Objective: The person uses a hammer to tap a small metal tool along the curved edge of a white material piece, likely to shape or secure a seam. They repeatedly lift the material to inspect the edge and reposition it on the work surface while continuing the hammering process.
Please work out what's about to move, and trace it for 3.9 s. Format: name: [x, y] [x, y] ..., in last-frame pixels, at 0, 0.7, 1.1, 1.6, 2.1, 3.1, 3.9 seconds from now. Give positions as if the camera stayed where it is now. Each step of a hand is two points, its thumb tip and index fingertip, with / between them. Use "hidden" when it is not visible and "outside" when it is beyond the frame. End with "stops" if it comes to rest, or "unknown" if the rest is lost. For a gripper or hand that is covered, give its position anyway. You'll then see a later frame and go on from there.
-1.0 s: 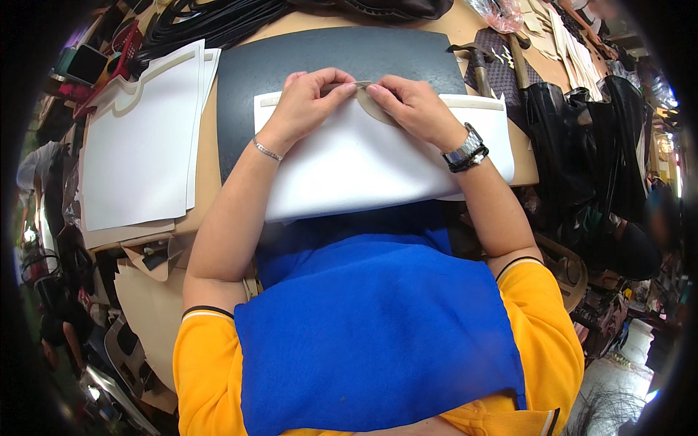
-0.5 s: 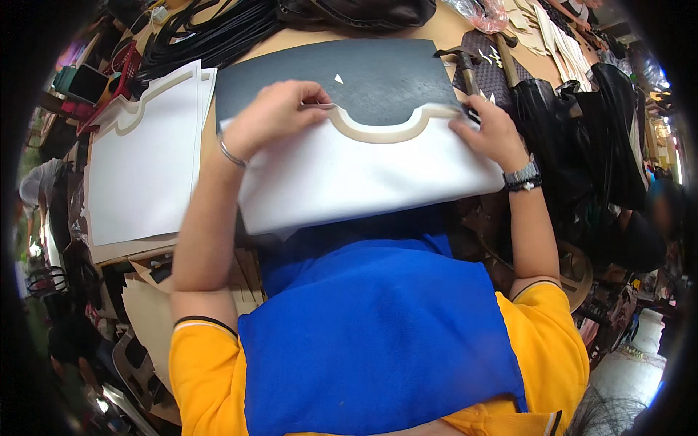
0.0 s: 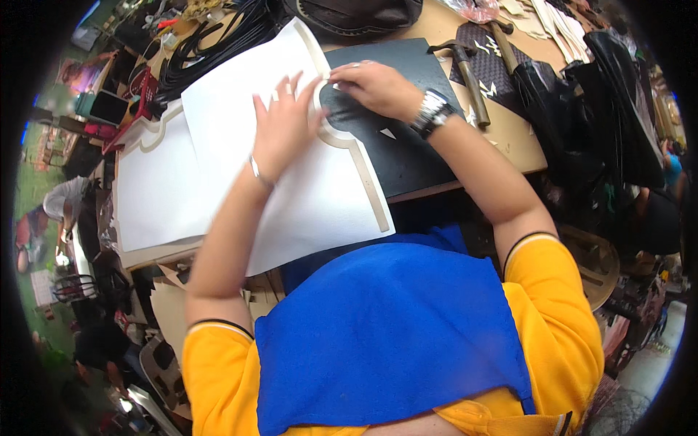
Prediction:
small black thread snips: [464, 117] [456, 141] [384, 147] [378, 146] [373, 139] [361, 137] [367, 98]
left hand: [321, 111]/[318, 79] [363, 233]/[385, 190] [360, 240]/[377, 199] [360, 242]/[375, 199] [362, 240]/[372, 198] [359, 239]/[366, 196] [355, 239]/[362, 197]
right hand: [339, 87]/[332, 81] [448, 147]/[447, 129] [382, 151]/[378, 139] [383, 146]/[377, 138] [379, 140]/[374, 131] [368, 139]/[366, 131] [366, 101]/[368, 92]

